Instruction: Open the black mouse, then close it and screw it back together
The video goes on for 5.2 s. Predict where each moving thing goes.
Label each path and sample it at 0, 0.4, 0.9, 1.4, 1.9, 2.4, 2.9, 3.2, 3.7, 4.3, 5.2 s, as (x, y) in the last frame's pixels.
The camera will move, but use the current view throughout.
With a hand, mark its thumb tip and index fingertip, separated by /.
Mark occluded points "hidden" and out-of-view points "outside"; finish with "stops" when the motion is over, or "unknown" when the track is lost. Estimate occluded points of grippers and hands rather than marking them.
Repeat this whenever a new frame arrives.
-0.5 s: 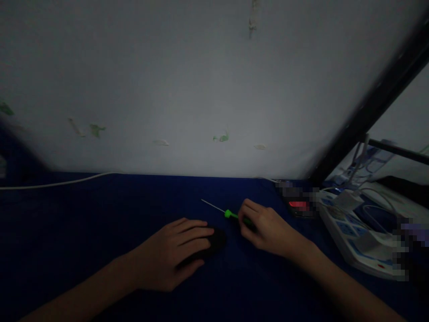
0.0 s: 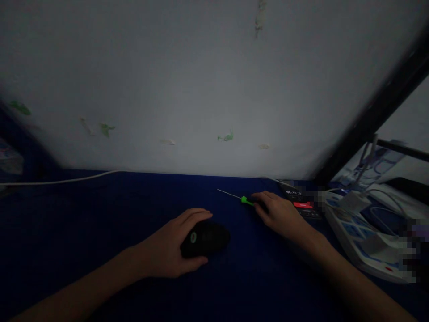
black mouse base with circuit board: (206, 239) (205, 239) (206, 249) (207, 261) (209, 260) (210, 261) (213, 255) (212, 255) (213, 258) (214, 260) (215, 262)
black mouse top cover: hidden hidden (220, 255) (214, 256) (218, 257) (221, 257) (242, 211) (238, 214) stops
left hand: (202, 259)/(214, 219) (195, 259)/(209, 217) (204, 264)/(208, 239) (201, 277)/(211, 243) (202, 280)/(211, 236) (203, 282)/(214, 233) (205, 285)/(213, 221) (198, 286)/(208, 240) (215, 296)/(219, 248) (210, 276)/(217, 272) (211, 279)/(217, 274)
right hand: (256, 205)/(251, 198) (249, 208)/(242, 198) (226, 264)/(211, 250) (223, 263)/(213, 241) (220, 281)/(212, 247) (224, 279)/(219, 250) (240, 219)/(241, 201) (239, 222)/(236, 208) (223, 260)/(219, 254) (221, 260)/(224, 258) (220, 266)/(224, 262)

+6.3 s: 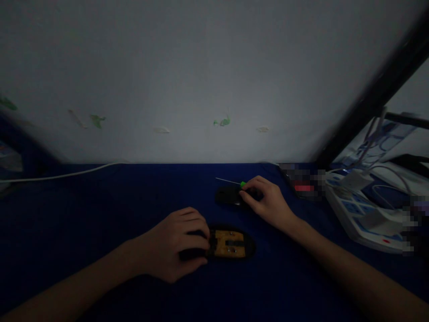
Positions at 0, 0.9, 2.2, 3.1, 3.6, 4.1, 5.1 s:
small black scroll wheel: (241, 193) (235, 197) (237, 197) (229, 198) (227, 205) (215, 226) (214, 233)
left hand: (205, 258)/(208, 254) (208, 266)/(219, 237) (209, 268)/(222, 238) (212, 261)/(222, 221) (210, 237)/(217, 214) (209, 232)/(214, 227) (208, 233)/(213, 234)
right hand: (243, 192)/(242, 192) (237, 204)/(235, 200) (244, 200)/(242, 201) (231, 202)/(233, 199) (227, 206)/(228, 206) (214, 231)/(215, 231) (222, 237)/(222, 238)

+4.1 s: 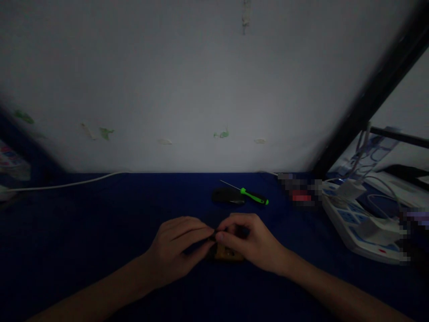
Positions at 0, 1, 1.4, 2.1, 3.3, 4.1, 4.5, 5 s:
small black scroll wheel: (215, 234) (214, 242) (214, 244) (215, 246) (215, 246) (214, 247) stops
left hand: (210, 241)/(214, 235) (209, 242)/(214, 243) (209, 243)/(214, 244) (209, 245)/(214, 250) (209, 247)/(212, 253) (209, 248)/(211, 257) (210, 250)/(212, 257) (207, 248)/(211, 253)
right hand: (215, 239)/(216, 240) (223, 246)/(222, 247) (221, 249)/(221, 248) (220, 251)/(220, 251) (220, 252)/(221, 253) (221, 253)/(221, 255) (223, 256)/(220, 256) (235, 215)/(234, 218)

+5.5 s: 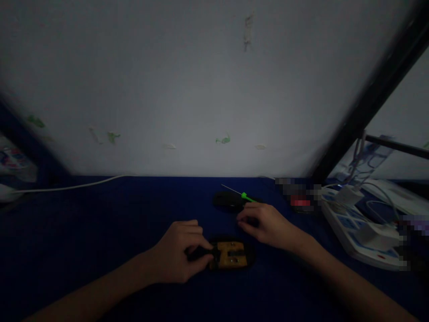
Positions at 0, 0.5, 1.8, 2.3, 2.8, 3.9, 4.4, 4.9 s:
green and black screwdriver: (248, 198) (248, 198) (248, 198) (248, 198) (248, 198) (248, 198) (248, 198) (247, 187)
black mouse base with circuit board: (223, 255) (223, 255) (214, 249) (216, 251) (216, 251) (217, 246) (214, 247) (213, 246)
black mouse top cover: (231, 200) (230, 201) (227, 238) (225, 241) (222, 243) hidden hidden hidden
left hand: (211, 254)/(211, 254) (214, 284)/(217, 243) (207, 265)/(207, 238) (206, 265)/(209, 237) (206, 264)/(210, 237) (210, 241)/(214, 231) (215, 270)/(220, 236) (214, 269)/(220, 233)
right hand: (242, 224)/(236, 224) (237, 220)/(230, 199) (230, 257)/(222, 228) (227, 266)/(218, 235) (226, 273)/(220, 238) (226, 240)/(223, 237) (244, 207)/(241, 195) (252, 192)/(255, 186)

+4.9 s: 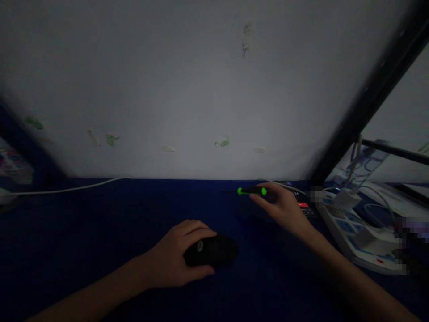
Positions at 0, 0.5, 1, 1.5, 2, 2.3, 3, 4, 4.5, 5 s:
green and black screwdriver: (246, 191) (264, 196) (258, 204) (270, 198) (264, 205) (264, 206) (263, 208) (262, 218) (268, 230) (266, 231)
right hand: (251, 195)/(253, 189) (268, 189)/(269, 181) (258, 200)/(259, 188) (284, 183)/(277, 179) (277, 192)/(270, 182) (279, 192)/(270, 183) (276, 194)/(268, 185) (268, 219)/(282, 185) (285, 227)/(292, 208) unknown

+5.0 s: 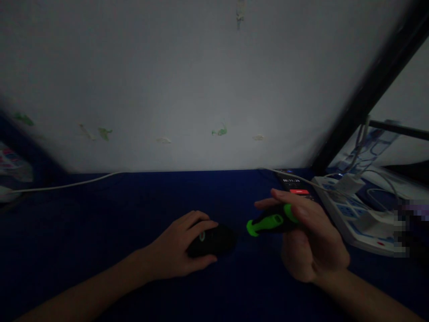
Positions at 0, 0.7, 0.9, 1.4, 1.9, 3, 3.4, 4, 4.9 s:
green and black screwdriver: (260, 219) (256, 221) (258, 223) (257, 217) (253, 213) (257, 215) (257, 213) (259, 212) (259, 222)

